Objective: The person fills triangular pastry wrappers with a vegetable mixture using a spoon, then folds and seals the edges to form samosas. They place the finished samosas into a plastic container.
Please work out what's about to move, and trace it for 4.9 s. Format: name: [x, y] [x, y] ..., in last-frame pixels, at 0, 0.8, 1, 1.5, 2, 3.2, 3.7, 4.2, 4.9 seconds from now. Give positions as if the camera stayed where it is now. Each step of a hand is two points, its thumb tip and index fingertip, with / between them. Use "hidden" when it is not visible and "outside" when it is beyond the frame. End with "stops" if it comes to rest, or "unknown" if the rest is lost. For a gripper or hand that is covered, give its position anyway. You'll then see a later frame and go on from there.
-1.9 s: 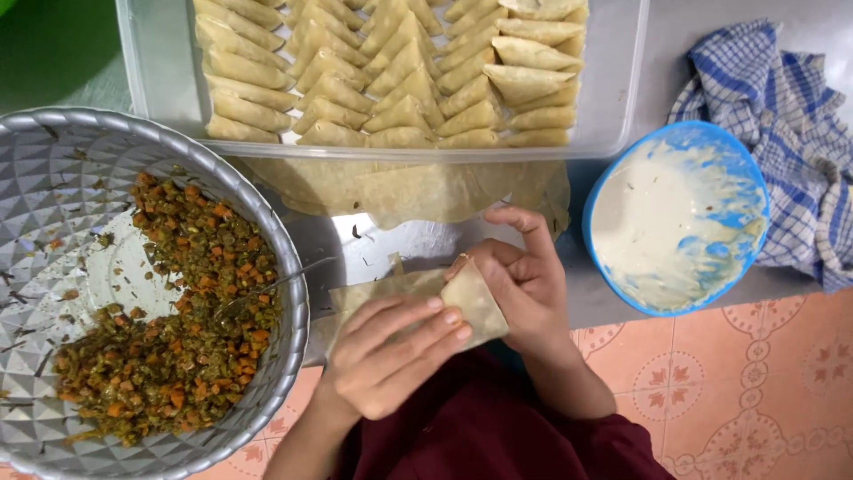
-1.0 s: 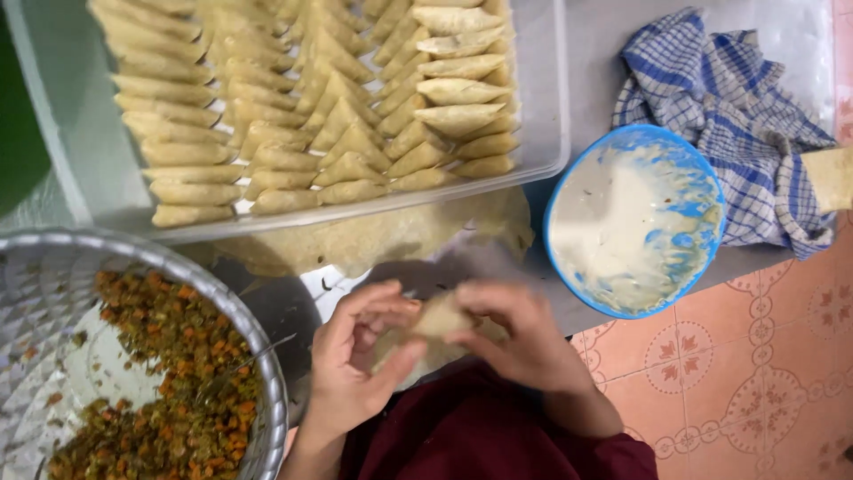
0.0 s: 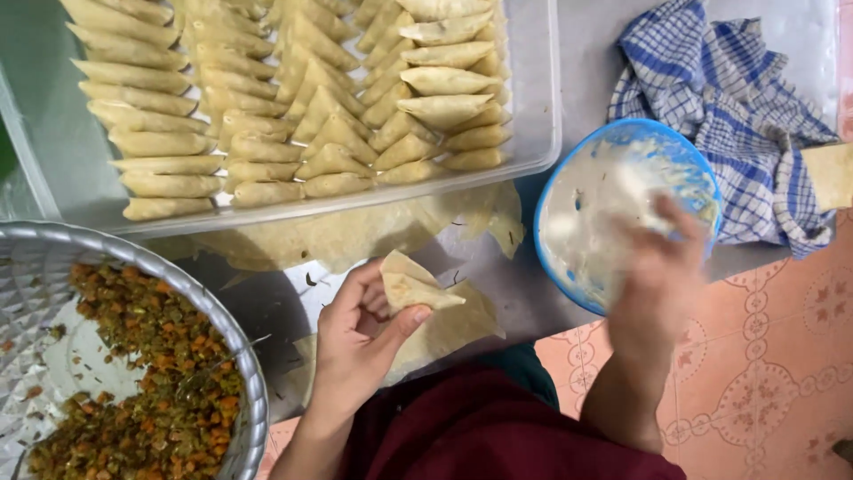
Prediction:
folded triangular samosa: [414, 287] [440, 316] [424, 302] [401, 279] [415, 288] [420, 308] [473, 218] [442, 138] [443, 153]
samosa pastry wrapper: [453, 327] [453, 327] [453, 327] [453, 327] [453, 327] [453, 327] [453, 327] [453, 327] [465, 341]
left hand: [427, 313]/[406, 270] [438, 335]/[429, 269] [424, 329]/[417, 265] [409, 308]/[386, 253] [417, 312]/[401, 254] [402, 307]/[382, 287] [411, 320]/[389, 279] [402, 337]/[407, 325] [466, 334]/[458, 292]
right hand: [632, 262]/[629, 212] [492, 290]/[422, 276] [507, 320]/[445, 297] [536, 343]/[459, 330] [503, 310]/[468, 298] [451, 315]/[450, 299] [518, 231]/[512, 215] [483, 124]/[477, 125] [471, 315]/[467, 310]

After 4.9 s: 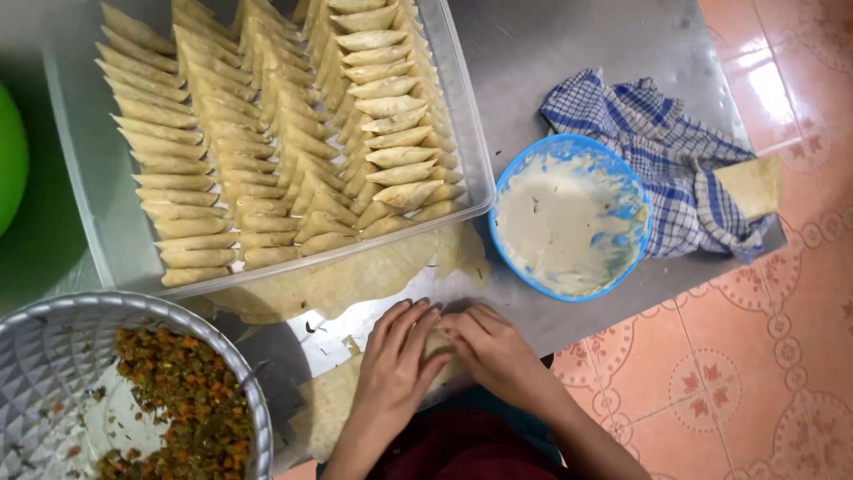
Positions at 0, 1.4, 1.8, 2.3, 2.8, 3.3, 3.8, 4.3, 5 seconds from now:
samosa pastry wrapper: [435, 344] [392, 371] [396, 414] [377, 427] outside outside outside outside outside
metal spoon: [237, 387] [237, 387] [237, 387] [237, 387] [237, 387] [237, 387] [156, 416] [175, 457] [172, 458]
left hand: [448, 352]/[436, 314] [401, 377]/[389, 361] [377, 369]/[372, 355] [365, 420]/[345, 398] outside/[377, 468] outside outside outside outside
right hand: [451, 335]/[447, 331] [407, 360]/[438, 280] [437, 363]/[421, 378] [422, 394]/[444, 324] [437, 403]/[429, 396] [302, 477]/[273, 466] [178, 383]/[117, 422] [187, 419]/[154, 467] [174, 440]/[161, 463]

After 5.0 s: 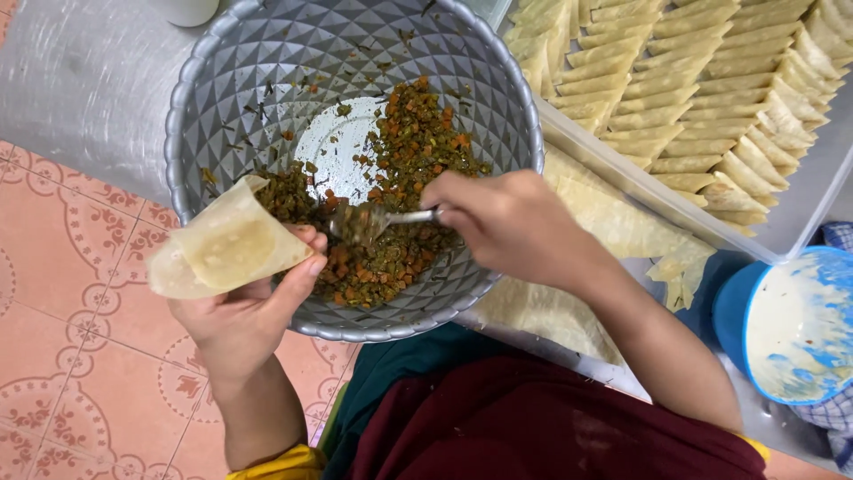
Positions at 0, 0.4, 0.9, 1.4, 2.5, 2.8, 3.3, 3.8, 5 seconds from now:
samosa pastry wrapper: [227, 245] [388, 231] [390, 239] [377, 258] [717, 338] [719, 329] [678, 328] [647, 327] [678, 335]
metal spoon: [400, 219] [458, 213] [484, 262] [474, 243] [512, 265] stops
left hand: [325, 269]/[256, 213] [416, 270]/[397, 229] [452, 284]/[432, 239] [430, 261]/[420, 236] [755, 402]/[776, 393] [689, 358]/[749, 372] [694, 374]/[687, 339] [634, 361]/[681, 352] [672, 371]/[630, 349]
right hand: [447, 209]/[430, 217] [560, 241]/[534, 245] [532, 317]/[536, 316] [533, 260]/[511, 269] [696, 387]/[674, 341] [702, 375]/[694, 332] [686, 365]/[678, 343] [693, 346]/[729, 307] [725, 375]/[756, 340]

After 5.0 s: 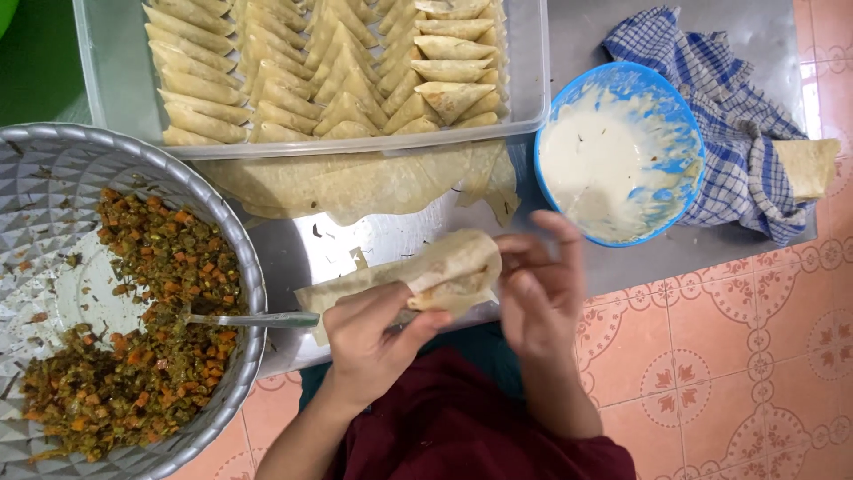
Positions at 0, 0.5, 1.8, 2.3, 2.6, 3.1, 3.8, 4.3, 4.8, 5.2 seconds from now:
samosa pastry wrapper: [453, 271] [445, 269] [468, 288] [458, 324] [433, 293] [449, 273] [457, 288] [442, 289] [461, 313] [460, 294]
left hand: [450, 316]/[423, 311] [449, 291]/[429, 279] [451, 308]/[441, 274] [465, 356]/[457, 265] [452, 321]/[449, 279] [462, 294]/[456, 254] [466, 325]/[467, 254] [462, 318]/[450, 253] [444, 312]/[453, 284] [453, 299]/[443, 263]
right hand: [512, 281]/[537, 222] [461, 308]/[507, 254] [479, 319]/[510, 256] [476, 338]/[459, 304] [562, 214]/[600, 177] [726, 240]/[598, 260] [530, 341]/[491, 300] [482, 305]/[510, 260] [484, 291]/[499, 249] [479, 270]/[479, 236]

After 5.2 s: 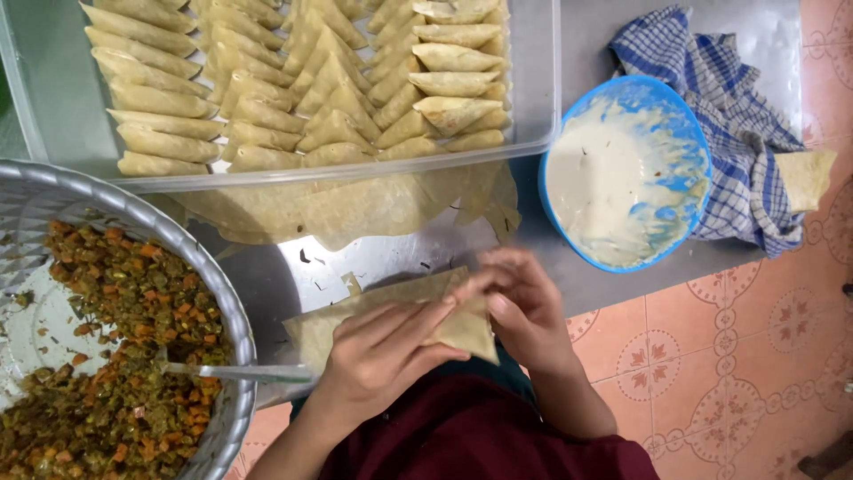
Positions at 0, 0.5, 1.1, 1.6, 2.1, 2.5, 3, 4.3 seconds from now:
samosa pastry wrapper: [467, 329] [502, 216] [446, 133] [447, 134] [460, 133] stops
thin pastry wrapper: [367, 307] [367, 307] [367, 307] [367, 307] [367, 307] [462, 300] [477, 299] [493, 287]
left hand: [462, 344]/[452, 306] [427, 292]/[434, 274] [434, 312]/[440, 305] [445, 310]/[450, 305] [453, 299]/[450, 281] [473, 307]/[463, 286] [486, 320]/[481, 300] [512, 303]/[496, 279]
right hand: [486, 304]/[485, 264] [513, 230]/[546, 195] [474, 124]/[460, 100] [480, 121]/[467, 114] [472, 292]/[470, 263] [477, 292]/[486, 276] [484, 285]/[477, 256] [494, 243]/[502, 204]

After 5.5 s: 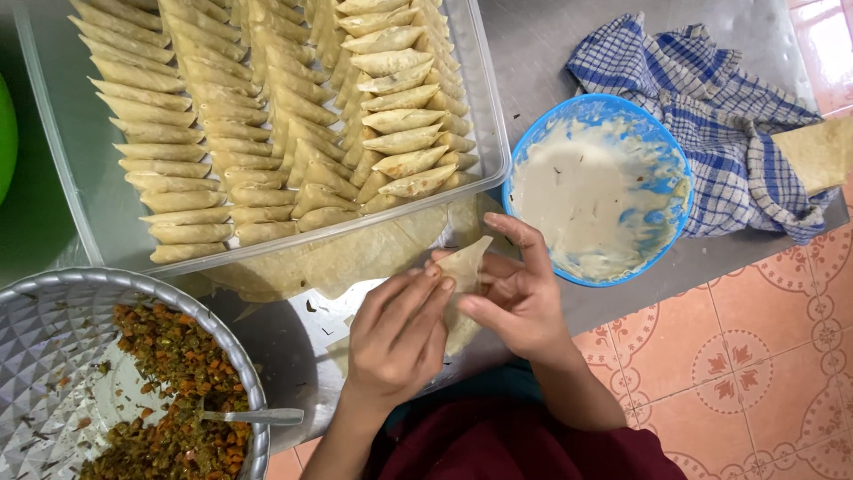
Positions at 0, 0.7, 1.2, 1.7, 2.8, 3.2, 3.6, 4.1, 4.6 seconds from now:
thin pastry wrapper: [461, 273] [485, 289] [463, 369] [455, 391] [487, 429] [492, 477] [486, 474] outside outside
left hand: [437, 309]/[447, 284] [441, 316]/[439, 303] [420, 365]/[416, 355] [425, 422]/[419, 410] [444, 440]/[466, 410] outside/[473, 468] [424, 475]/[439, 457] [455, 452]/[481, 424] outside/[437, 463]
right hand: [467, 295]/[487, 223] [473, 310]/[511, 242] [481, 344]/[490, 329] [489, 364]/[494, 306] [502, 417]/[517, 415] [500, 441]/[497, 367] [512, 436]/[481, 390] [490, 455]/outside outside

